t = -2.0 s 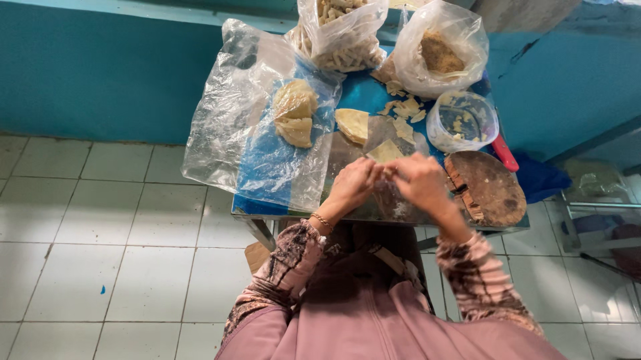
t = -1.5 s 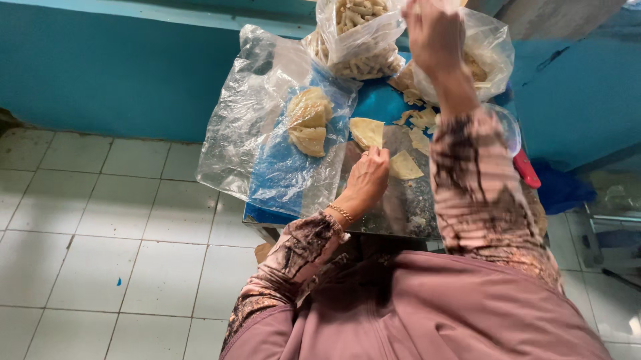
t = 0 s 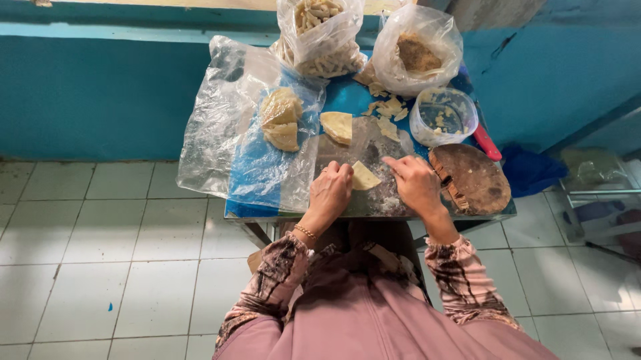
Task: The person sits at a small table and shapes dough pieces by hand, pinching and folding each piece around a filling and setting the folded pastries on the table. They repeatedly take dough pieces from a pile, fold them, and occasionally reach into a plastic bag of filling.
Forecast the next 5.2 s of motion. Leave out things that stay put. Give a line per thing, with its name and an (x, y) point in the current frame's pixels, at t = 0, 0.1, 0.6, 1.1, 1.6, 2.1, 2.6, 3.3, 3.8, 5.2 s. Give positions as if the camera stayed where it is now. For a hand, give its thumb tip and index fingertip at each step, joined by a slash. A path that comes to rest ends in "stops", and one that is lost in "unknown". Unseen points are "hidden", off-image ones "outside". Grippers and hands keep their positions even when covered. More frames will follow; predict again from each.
left hand: (351, 178)/(349, 174) (350, 182)/(348, 176) (347, 181)/(347, 178) (348, 178)/(347, 177) (350, 179)/(348, 177) (349, 181)/(347, 180) (350, 188)/(349, 184) (350, 198)/(351, 192) (352, 198)/(351, 192) (353, 184)/(359, 175)
right hand: (394, 171)/(384, 161) (394, 173)/(379, 164) (378, 173)/(359, 161) (418, 150)/(412, 131) (443, 138)/(449, 129) (386, 181)/(363, 169) (384, 195)/(362, 182) (429, 81)/(435, 77) (425, 73)/(426, 74) (375, 171)/(378, 169)

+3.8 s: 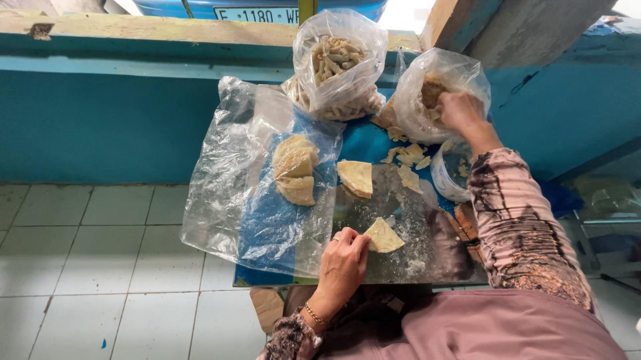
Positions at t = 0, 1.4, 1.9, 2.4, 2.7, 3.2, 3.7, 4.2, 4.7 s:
triangular dough wrapper: (383, 237) (380, 224) (380, 224) (379, 227) (379, 227) (374, 223) (376, 223) (375, 218) (373, 214)
small translucent plastic spoon: hidden (393, 226) (391, 224) (445, 88) (435, 115) stops
left hand: (367, 246)/(366, 240) (368, 230)/(375, 221) (367, 238)/(377, 227) (364, 245)/(368, 228) (360, 234)/(354, 232) (362, 226)/(354, 222) (366, 224)/(361, 217) (367, 232)/(365, 230) (371, 225)/(368, 224)
right hand: (440, 105)/(441, 106) (392, 217)/(396, 215) (398, 216)/(399, 213) (463, 82)/(464, 81) (415, 171)/(418, 169) (389, 229)/(397, 228) (385, 226)/(392, 222) (380, 239)/(379, 225) (374, 220)/(381, 217)

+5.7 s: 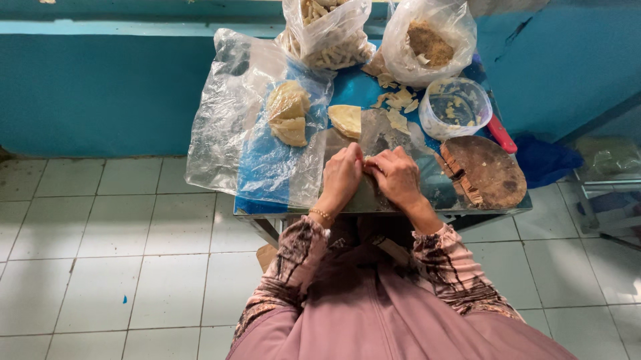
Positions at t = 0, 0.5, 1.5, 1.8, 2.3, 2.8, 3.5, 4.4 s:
triangular dough wrapper: (365, 163) (363, 162) (371, 77) hidden hidden hidden hidden hidden
triangular dough wrapper: hidden hidden hidden hidden (351, 121) (375, 105) (378, 171) (379, 171)
left hand: (359, 159)/(358, 157) (362, 158)/(359, 161) (357, 162)/(359, 152) (360, 164)/(361, 156) (361, 157)/(363, 149) (346, 145)/(348, 134) (365, 188)/(368, 181) (362, 189)/(368, 181)
right hand: (368, 168)/(369, 163) (370, 168)/(371, 163) (376, 77)/(378, 73) outside (354, 114)/(356, 109) (381, 108)/(376, 103) (452, 135)/(459, 126) (436, 135)/(445, 125)

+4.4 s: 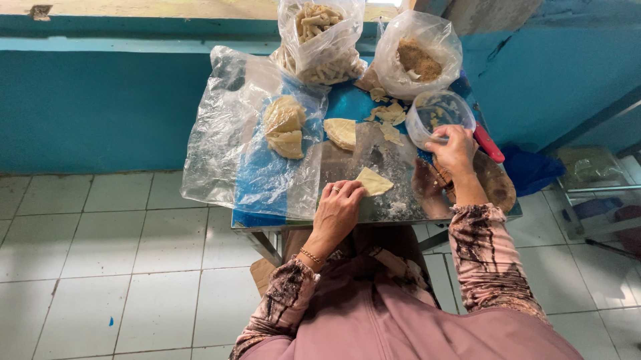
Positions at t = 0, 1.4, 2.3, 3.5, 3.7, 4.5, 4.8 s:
small translucent plastic spoon: (414, 75) (414, 75) (415, 68) (378, 174) (378, 177) (398, 129) (417, 60)
right hand: (426, 146)/(435, 137) (406, 196)/(383, 193) (425, 59)/(422, 59) (390, 172)/(386, 168) (391, 174)/(386, 169) (420, 134)/(415, 130) (433, 54)/(430, 49)

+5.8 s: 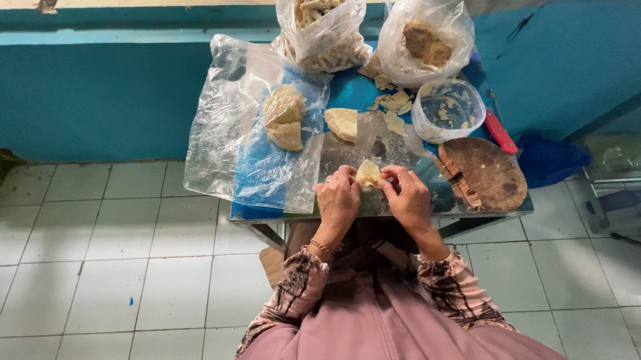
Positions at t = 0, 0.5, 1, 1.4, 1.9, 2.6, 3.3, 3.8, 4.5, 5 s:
triangular dough wrapper: (368, 175) (366, 175) (367, 173) (368, 171) (366, 167) (367, 167) (364, 163) (363, 161) (361, 19) hidden
left hand: (357, 183)/(353, 172) (356, 180)/(350, 178) (359, 177)/(355, 173) (364, 186)/(366, 182) (361, 169)/(360, 168) (364, 166)/(362, 169) (361, 163)/(360, 165) (360, 161)/(363, 158) (352, 169)/(358, 159) (357, 169)/(360, 162)
right hand: (382, 181)/(386, 171) (382, 183)/(379, 173) (378, 186)/(373, 178) (374, 190)/(373, 178) (368, 174)/(371, 170) (373, 167)/(374, 162) (372, 170)/(372, 162) (377, 173)/(370, 158) (368, 14)/(363, 14) (348, 130)/(357, 117)

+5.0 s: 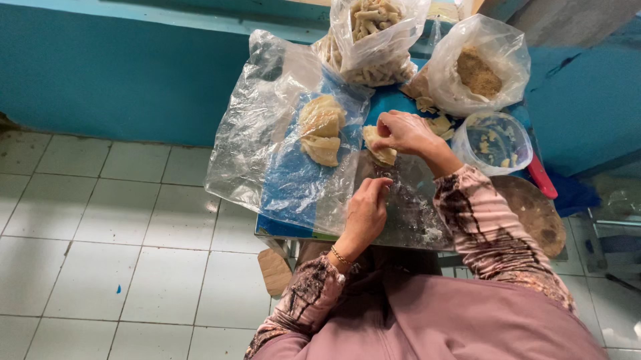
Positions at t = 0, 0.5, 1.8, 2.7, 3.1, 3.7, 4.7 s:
triangular dough wrapper: hidden (399, 120) (395, 172) (403, 175) stops
triangular dough wrapper: hidden hidden (369, 192) (363, 189) (376, 192) (372, 193) (397, 197)
left hand: (385, 188)/(388, 182) (381, 153)/(379, 144) (371, 179)/(367, 177) (367, 186)/(364, 183) (366, 184)/(368, 184) (363, 183)/(363, 183) (387, 204)/(385, 191)
right hand: (375, 144)/(385, 132) (399, 114)/(398, 112) (395, 182)/(395, 172) (417, 179)/(417, 173) (399, 194)/(399, 187) (392, 193)/(394, 184) (401, 190)/(403, 184)

